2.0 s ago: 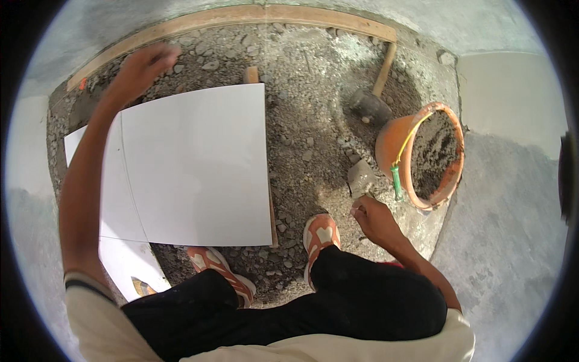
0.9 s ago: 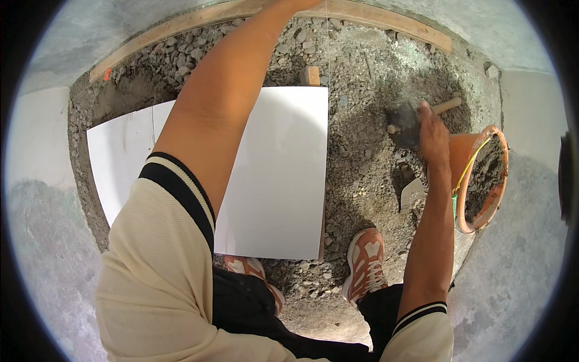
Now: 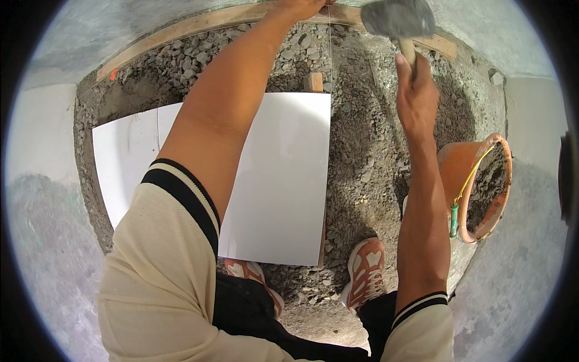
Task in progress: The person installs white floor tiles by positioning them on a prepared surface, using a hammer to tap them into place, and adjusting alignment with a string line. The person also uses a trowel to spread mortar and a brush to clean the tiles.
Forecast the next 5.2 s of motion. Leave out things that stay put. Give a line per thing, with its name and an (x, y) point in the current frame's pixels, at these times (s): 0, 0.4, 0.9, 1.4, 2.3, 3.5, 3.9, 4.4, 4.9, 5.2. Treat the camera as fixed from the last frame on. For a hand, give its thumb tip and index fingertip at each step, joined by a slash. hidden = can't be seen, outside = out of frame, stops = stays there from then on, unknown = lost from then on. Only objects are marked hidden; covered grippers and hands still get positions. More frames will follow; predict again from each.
rubber mallet with wooden handle: (404, 38) (369, 4) (400, 8) (430, 124) (426, 132) stops
left hand: outside/(322, 4) outside/(313, 1) outside outside outside (239, 108)/(250, 83) (239, 147)/(249, 126) (242, 149)/(252, 131) (243, 148)/(251, 130) (211, 154)/(216, 133)
right hand: (399, 59)/(407, 58) (366, 15)/outside (393, 28)/(405, 24) (424, 142)/(432, 132) (417, 192)/(418, 184) (397, 175)/(397, 165) (381, 178)/(380, 169) (377, 178)/(375, 170) (379, 171)/(378, 162) (377, 150)/(376, 140)

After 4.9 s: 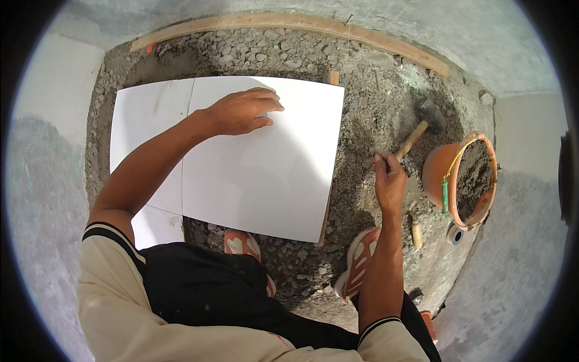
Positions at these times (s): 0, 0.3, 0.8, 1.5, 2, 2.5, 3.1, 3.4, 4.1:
left hand: (268, 121)/(277, 108) (241, 118)/(249, 102) (230, 227)/(246, 241) (227, 216)/(251, 215) (227, 217)/(248, 214) (230, 212)/(253, 216) (241, 234)/(254, 245) (235, 238)/(249, 249) (234, 233)/(247, 243)
right hand: (379, 157)/(378, 151) (378, 137)/(377, 131) (356, 99)/(356, 103) (325, 76)/(336, 80) (330, 78)/(347, 89) (375, 108)/(372, 115) (358, 15)/(366, 14) (356, 16)/(362, 18) (362, 17)/(367, 12)

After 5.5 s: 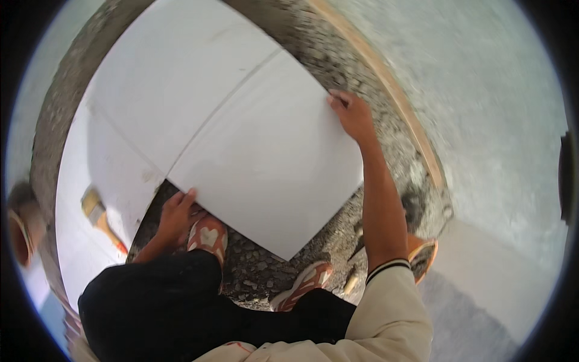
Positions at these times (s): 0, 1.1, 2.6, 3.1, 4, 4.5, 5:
left hand: (194, 189)/(202, 192) (185, 202)/(188, 203) (182, 201)/(185, 202) (182, 200)/(186, 202) (182, 204)/(178, 213) (399, 103)/(399, 97) (423, 101)/(411, 93)
right hand: (342, 99)/(345, 92) (419, 104)/(426, 111) (421, 105)/(426, 111) (420, 104)/(426, 108) (424, 107)/(419, 111) (415, 106)/(411, 104) (413, 105)/(410, 104)

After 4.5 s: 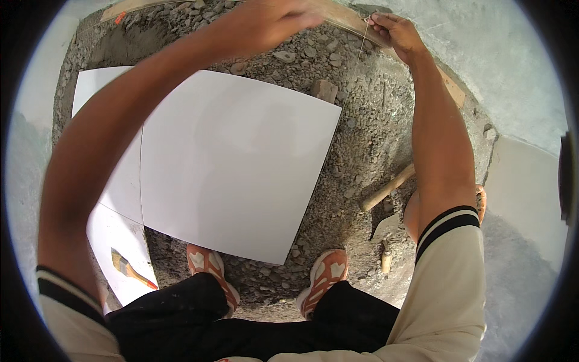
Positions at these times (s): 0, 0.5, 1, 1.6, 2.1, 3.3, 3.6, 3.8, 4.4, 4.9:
thin string line: (359, 52) (357, 56) (358, 61) (358, 60) (358, 63) (362, 50) (365, 41) (364, 53) stops
left hand: (308, 25)/(314, 16) (377, 4)/(358, 4) (382, 8)/(363, 3) (382, 12)/(368, 8) (382, 10)/(367, 9) outside (139, 211)/(145, 193) (142, 266)/(145, 251) (139, 274)/(140, 261) (141, 275)/(140, 260)
right hand: (374, 16)/(370, 16) (370, 17)/(368, 17) (374, 18)/(370, 17) (375, 16)/(372, 18) (374, 15)/(371, 17) (379, 16)/(373, 19) (387, 10)/(376, 14) (380, 6)/(381, 12) (377, 16)/(386, 12) (378, 14)/(386, 11)

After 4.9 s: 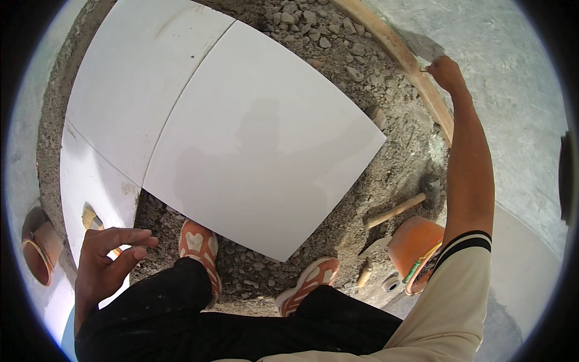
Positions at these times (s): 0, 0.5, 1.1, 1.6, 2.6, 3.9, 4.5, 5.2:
left hand: (144, 253)/(148, 235) (148, 255)/(151, 236) (150, 252)/(157, 238) (159, 267)/(165, 256) outside outside outside (186, 355)/(187, 351)
right hand: (429, 69)/(436, 68) (434, 67)/(436, 72) (451, 78)/(450, 82) (443, 98)/(445, 102) (387, 329)/(387, 324) outside (181, 357)/(182, 353) (170, 339)/(173, 335)

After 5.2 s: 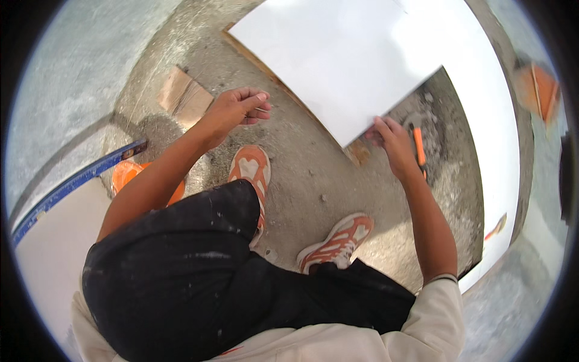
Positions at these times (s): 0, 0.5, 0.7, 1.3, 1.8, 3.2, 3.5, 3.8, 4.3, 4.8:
left hand: (265, 94)/(268, 98) (281, 87)/(284, 90) (282, 86)/(287, 90) (281, 85)/(287, 89) (287, 85)/(290, 88) (287, 88)/(291, 91) (282, 86)/(287, 90) (262, 74)/(268, 77) (209, 41)/(215, 41) (185, 18)/(188, 17)
right hand: (378, 120)/(371, 125) (354, 135)/(354, 125) (352, 144)/(350, 129) (353, 151)/(346, 138) (358, 151)/(353, 133) (369, 138)/(361, 130) (371, 135)/(365, 127) (376, 134)/(369, 125) (376, 125)/(369, 127) (386, 120)/(376, 129)

